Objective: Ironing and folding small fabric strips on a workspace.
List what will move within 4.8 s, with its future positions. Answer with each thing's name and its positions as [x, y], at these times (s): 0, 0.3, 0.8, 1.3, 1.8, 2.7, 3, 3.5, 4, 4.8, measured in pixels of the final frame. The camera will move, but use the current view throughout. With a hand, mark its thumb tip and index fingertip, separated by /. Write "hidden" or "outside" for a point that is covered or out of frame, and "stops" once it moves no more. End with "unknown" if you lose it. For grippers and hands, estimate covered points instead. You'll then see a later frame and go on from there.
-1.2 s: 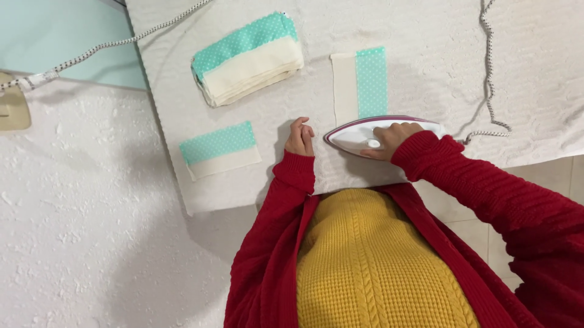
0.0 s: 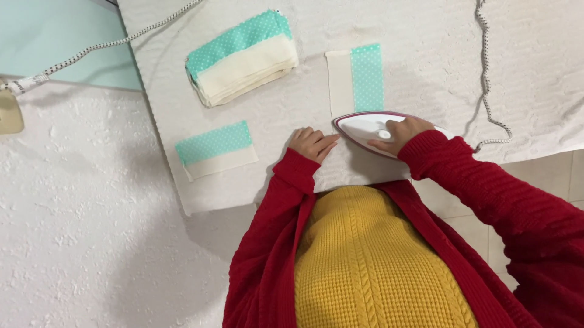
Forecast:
white and purple iron: [391, 135] [402, 138] [429, 130] [385, 136] [387, 135] [456, 95] stops
cream and teal dotted fabric strip: [355, 87] [355, 87] [355, 87] [355, 87] [355, 87] [355, 87] [317, 113] [236, 174] [198, 185] [200, 172]
left hand: [332, 143]/[333, 137] [331, 143]/[335, 137] [326, 142]/[330, 135] [298, 135]/[294, 117] [310, 133]/[313, 125] [330, 135]/[324, 135] [330, 132]/[311, 124] [244, 164]/[233, 155] [198, 172]/[189, 162] [184, 168]/[179, 168]
right hand: [368, 144]/[396, 137] [386, 144]/[415, 139] [410, 138]/[438, 132] [361, 147]/[388, 140] [364, 143]/[391, 138] [354, 49]/[348, 39] [323, 64]/[323, 50] [284, 125]/[289, 120] [243, 146]/[253, 145] [237, 148]/[244, 145]

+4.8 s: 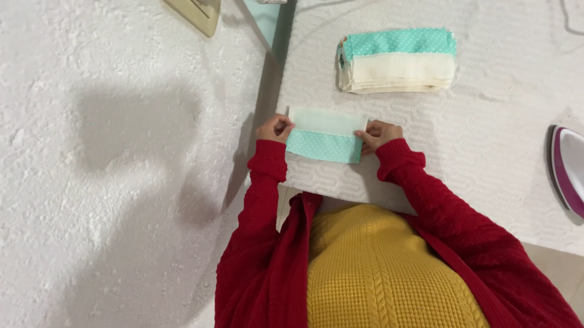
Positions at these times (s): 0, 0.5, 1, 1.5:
cream and teal dotted fabric strip: [326, 136] [337, 130] stops
left hand: [292, 126]/[289, 123] [334, 99]/[337, 89] [362, 77]/[366, 69] [364, 64]/[368, 62]
right hand: [358, 133]/[361, 134] [367, 128]/[384, 125] [403, 132]/[411, 134] [410, 123]/[413, 125]

